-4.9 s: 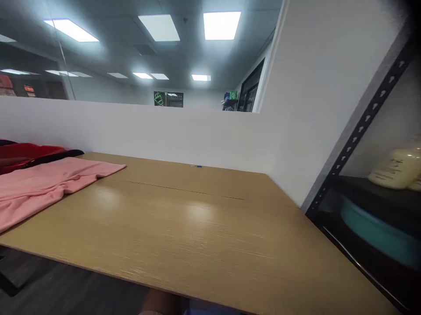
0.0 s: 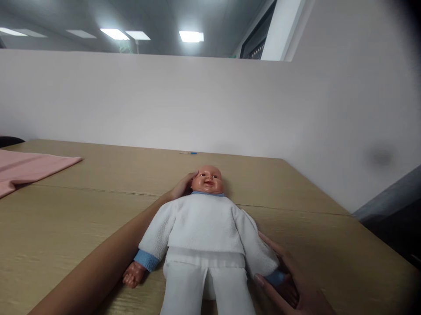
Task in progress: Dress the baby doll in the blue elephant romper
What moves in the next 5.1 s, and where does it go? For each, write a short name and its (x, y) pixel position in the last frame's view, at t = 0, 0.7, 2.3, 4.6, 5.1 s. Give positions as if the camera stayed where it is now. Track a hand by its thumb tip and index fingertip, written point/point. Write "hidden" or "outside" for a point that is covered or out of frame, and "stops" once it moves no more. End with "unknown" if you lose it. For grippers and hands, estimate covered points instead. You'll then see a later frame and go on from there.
baby doll in white outfit: (206, 239) (206, 239) (203, 225) stops
right hand: (258, 270)/(257, 236) (260, 270)/(260, 237) (300, 262)/(291, 247) unknown

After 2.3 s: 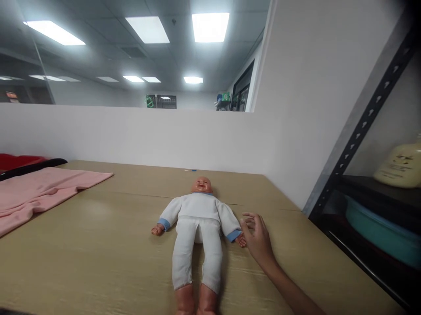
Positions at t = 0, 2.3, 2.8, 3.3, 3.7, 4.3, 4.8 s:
blue elephant romper: hidden hidden hidden hidden (219, 248) (208, 213) (210, 213)

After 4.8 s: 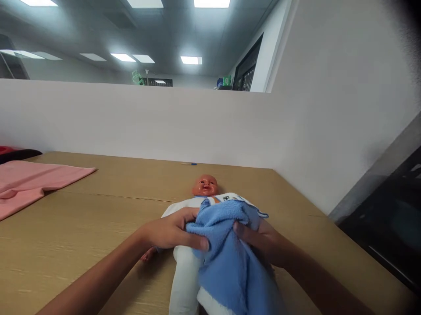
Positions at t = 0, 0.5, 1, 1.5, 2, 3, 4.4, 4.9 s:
blue elephant romper: (230, 249) (217, 259) outside outside outside outside (207, 298) (217, 293)
left hand: (206, 252)/(209, 236) (200, 266)/(198, 257) outside outside outside/(182, 286) outside outside/(186, 283) (190, 253)/(189, 230)
right hand: (232, 222)/(214, 223) (241, 303)/(207, 253) unknown

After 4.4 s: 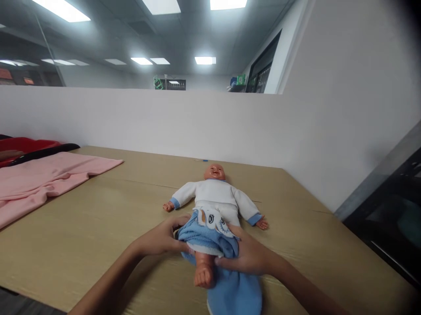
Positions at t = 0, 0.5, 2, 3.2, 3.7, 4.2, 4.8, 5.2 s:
blue elephant romper: (217, 248) (224, 248) (236, 255) (237, 266) (243, 280) (236, 272) (231, 258) (225, 240)
left hand: (199, 251)/(202, 239) (205, 220)/(203, 208) (217, 269)/(228, 262) (235, 269)/(240, 255) (239, 291)/(235, 259) (231, 277)/(238, 244) (235, 273)/(235, 245) (209, 227)/(207, 223)
right hand: (217, 262)/(205, 232) (252, 245)/(247, 236) (253, 248)/(238, 257) (248, 280)/(254, 258) unknown

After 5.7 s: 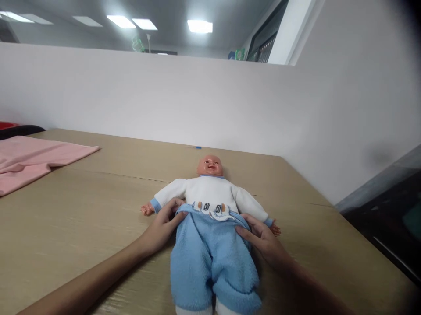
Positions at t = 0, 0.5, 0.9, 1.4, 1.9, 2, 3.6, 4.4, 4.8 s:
blue elephant romper: (213, 242) (215, 229) (215, 228) (216, 232) (213, 234) (213, 231) (213, 229) (215, 238) (214, 233)
left hand: (188, 212)/(186, 214) (195, 198)/(193, 201) (189, 199)/(194, 199) (195, 194)/(191, 200) (189, 205)/(191, 203) (188, 202)/(191, 202) (189, 200)/(191, 197) (188, 207)/(184, 212) (190, 205)/(192, 204)
right hand: (236, 226)/(234, 224) (233, 205)/(234, 207) (243, 207)/(236, 205) (238, 204)/(239, 212) (241, 209)/(236, 211) (242, 208)/(235, 207) (248, 208)/(239, 204) (243, 217)/(238, 218) (243, 214)/(235, 213)

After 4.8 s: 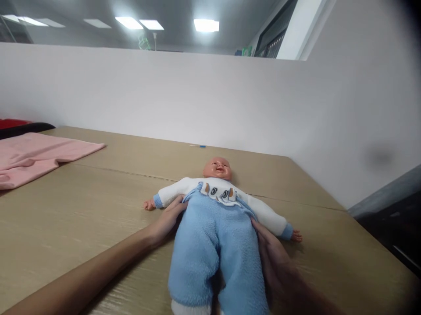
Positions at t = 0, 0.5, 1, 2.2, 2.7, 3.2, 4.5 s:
left hand: (193, 204)/(195, 202) (191, 200)/(192, 200) (189, 191)/(189, 198) unknown
right hand: (249, 215)/(240, 213) (251, 211)/(246, 206) (248, 204)/(247, 205) (253, 205)/(246, 206) (253, 206)/(251, 207) (190, 182)/(183, 180) (191, 196)/(196, 197)

